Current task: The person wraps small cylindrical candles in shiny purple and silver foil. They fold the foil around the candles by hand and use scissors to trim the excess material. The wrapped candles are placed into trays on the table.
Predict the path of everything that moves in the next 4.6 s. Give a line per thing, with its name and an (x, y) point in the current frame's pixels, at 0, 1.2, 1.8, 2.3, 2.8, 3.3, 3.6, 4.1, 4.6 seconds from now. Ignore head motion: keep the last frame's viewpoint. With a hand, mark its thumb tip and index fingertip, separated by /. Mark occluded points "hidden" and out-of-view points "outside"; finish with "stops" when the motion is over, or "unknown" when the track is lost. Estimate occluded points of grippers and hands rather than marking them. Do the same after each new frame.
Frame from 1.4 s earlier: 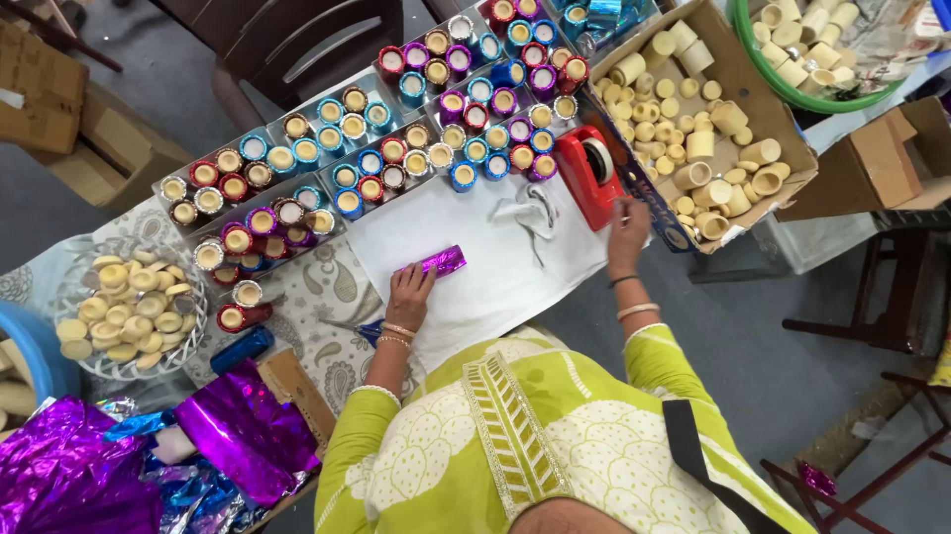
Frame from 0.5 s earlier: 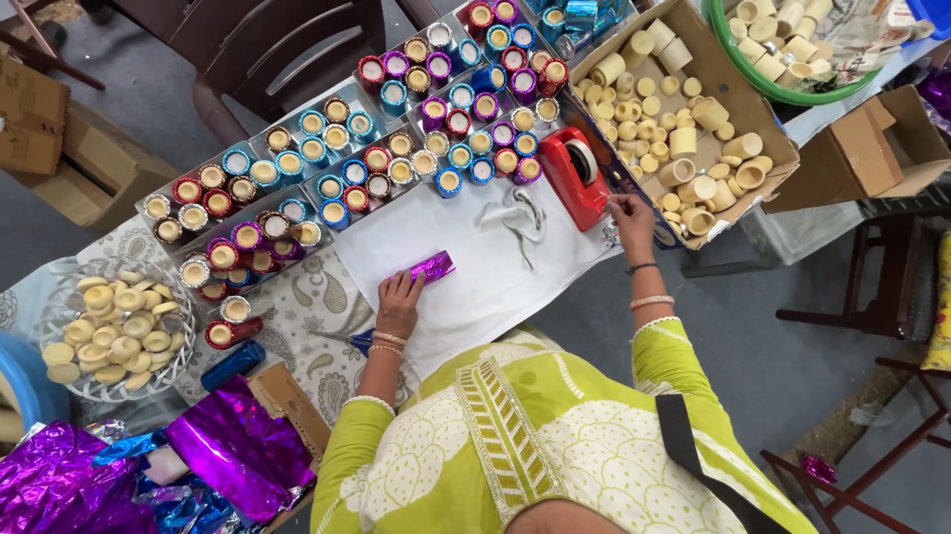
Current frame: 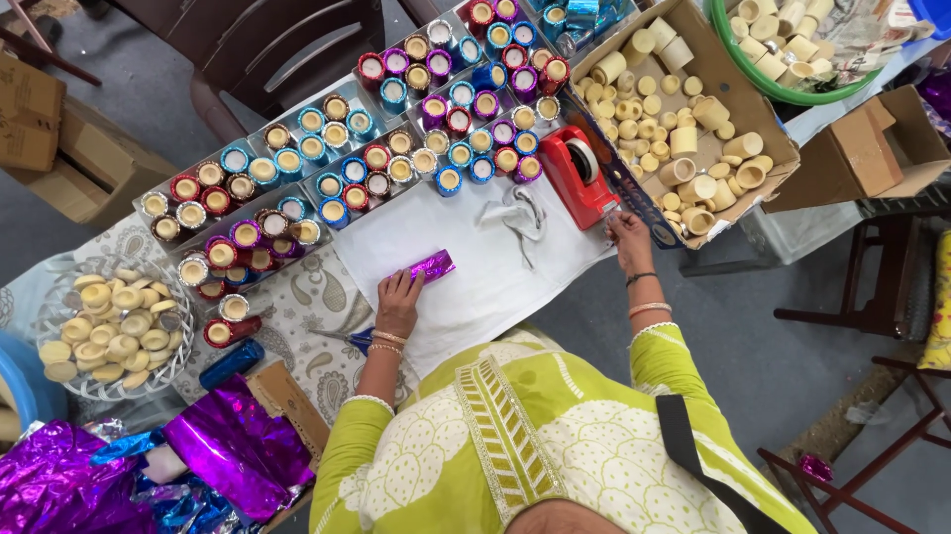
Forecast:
purple foil-wrapped candle: (429, 268) (410, 272) (415, 271) (415, 273) (407, 277) (401, 280) (407, 277) (407, 276) (425, 270)
left hand: (407, 291)/(420, 270) (410, 291)/(415, 271) (409, 291)/(416, 273) (406, 291)/(411, 270) (407, 281)/(405, 272) (409, 283)/(400, 270) (406, 279)/(402, 278) stops
right hand: (612, 215)/(612, 213) (425, 263)/(428, 264) (428, 273)/(419, 259) (429, 270)/(419, 259) (415, 284)/(406, 274) (414, 283)/(408, 274) (415, 282)/(410, 275) (420, 279)/(412, 271) (568, 202)/(568, 196)

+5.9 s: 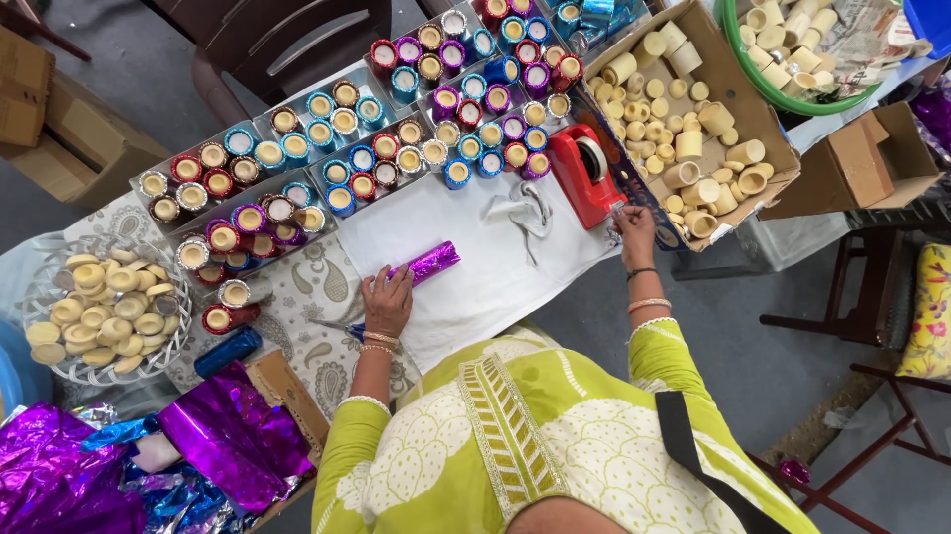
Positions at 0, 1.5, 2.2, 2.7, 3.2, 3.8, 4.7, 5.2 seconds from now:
left hand: (409, 286)/(411, 271) (404, 291)/(409, 276) (407, 289)/(409, 273) (437, 275)/(421, 247) (447, 270)/(433, 243) (439, 267)/(430, 250) (432, 267)/(432, 261) (432, 258)/(428, 252)
right hand: (617, 208)/(626, 208) (413, 268)/(418, 256) (416, 277)/(409, 265) (444, 268)/(449, 237) (445, 272)/(446, 244) (448, 271)/(444, 245) (441, 266)/(440, 259) (442, 262)/(444, 246)

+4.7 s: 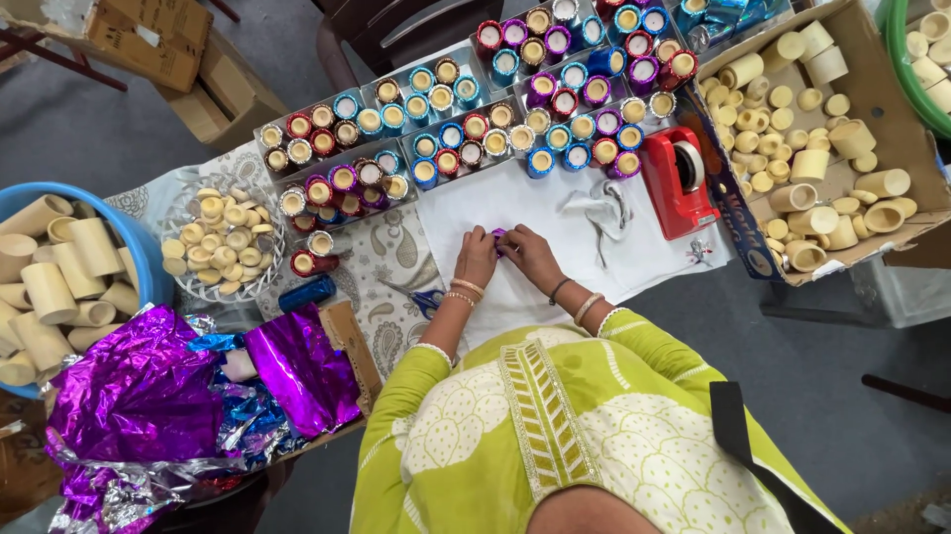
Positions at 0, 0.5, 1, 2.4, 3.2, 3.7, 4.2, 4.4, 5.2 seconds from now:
right hand: (502, 248)/(502, 241) (504, 245)/(508, 229) (503, 244)/(505, 231) (505, 255)/(500, 247) (507, 238)/(502, 229) (494, 235)/(492, 231) (517, 235)/(512, 227) (507, 258)/(500, 245) (506, 255)/(496, 240)

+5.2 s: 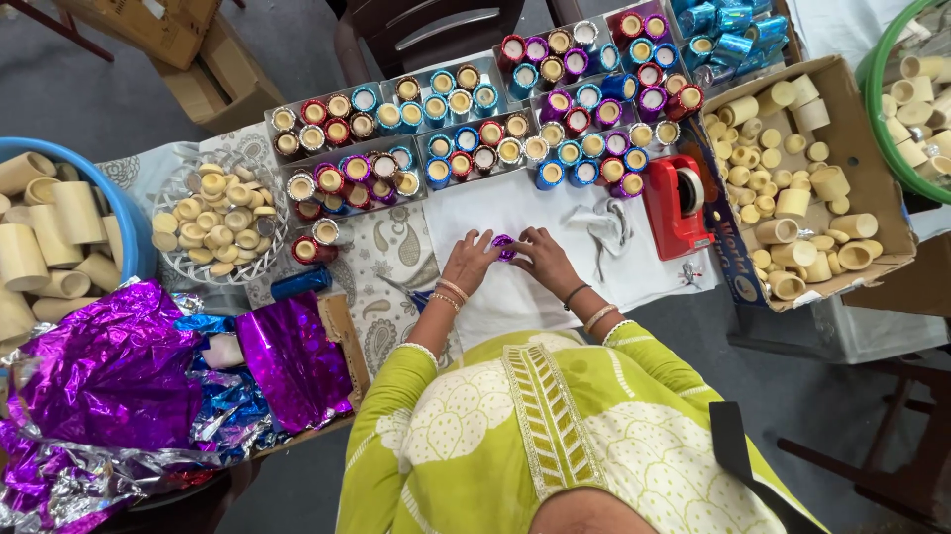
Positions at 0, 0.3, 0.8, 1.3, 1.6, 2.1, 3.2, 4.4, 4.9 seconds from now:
right hand: (513, 262)/(506, 246) (509, 261)/(504, 244) (513, 266)/(502, 241) (509, 262)/(506, 252) (512, 265)/(507, 251) (503, 245)/(506, 234) (511, 239)/(516, 232) (517, 260)/(517, 251) (518, 260)/(519, 250)

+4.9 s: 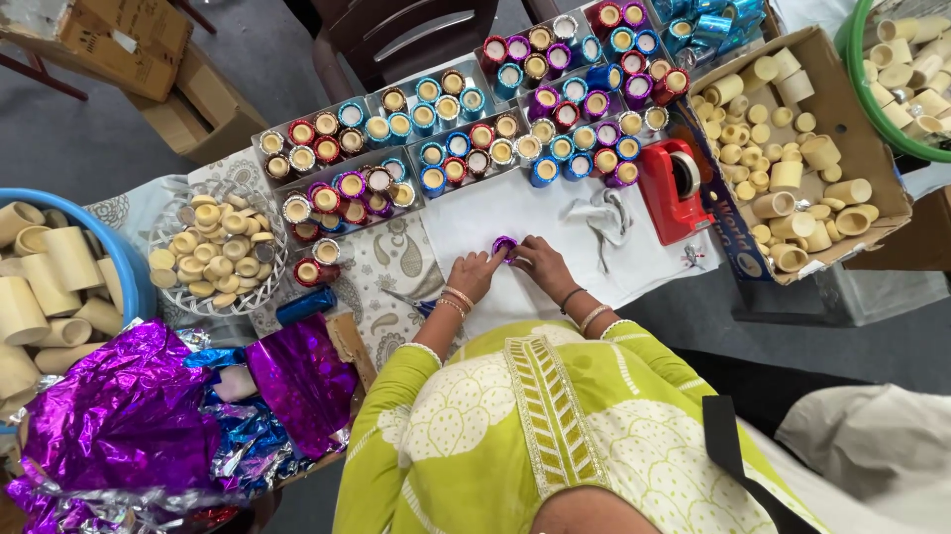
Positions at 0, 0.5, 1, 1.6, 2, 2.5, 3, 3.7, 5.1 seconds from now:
right hand: (513, 263)/(513, 254) (514, 258)/(506, 244) (515, 242)/(516, 228) (510, 243)/(518, 230) (514, 262)/(511, 253) (512, 266)/(510, 251) (509, 265)/(508, 252) (703, 203)/(712, 200) (695, 210)/(704, 213)

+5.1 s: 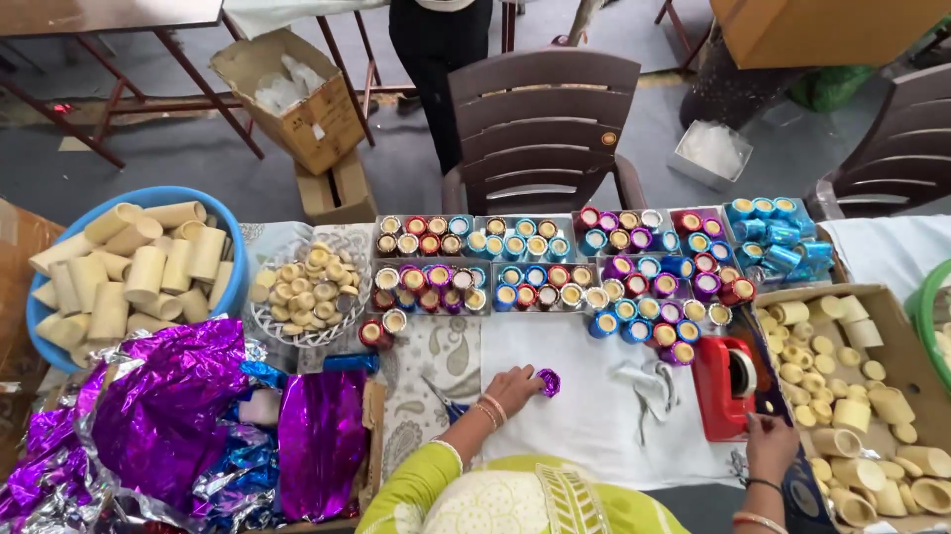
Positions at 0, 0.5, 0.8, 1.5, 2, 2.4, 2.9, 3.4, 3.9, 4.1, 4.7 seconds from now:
right hand: (749, 412)/(759, 419) (749, 415)/(765, 418) (754, 417)/(761, 422) (755, 426)/(765, 431) (751, 431)/(754, 436) (730, 438)/(732, 440) (589, 394)/(591, 395) (556, 381)/(560, 376) (556, 383)/(554, 380) (554, 379)/(559, 369) (562, 402)/(557, 391)

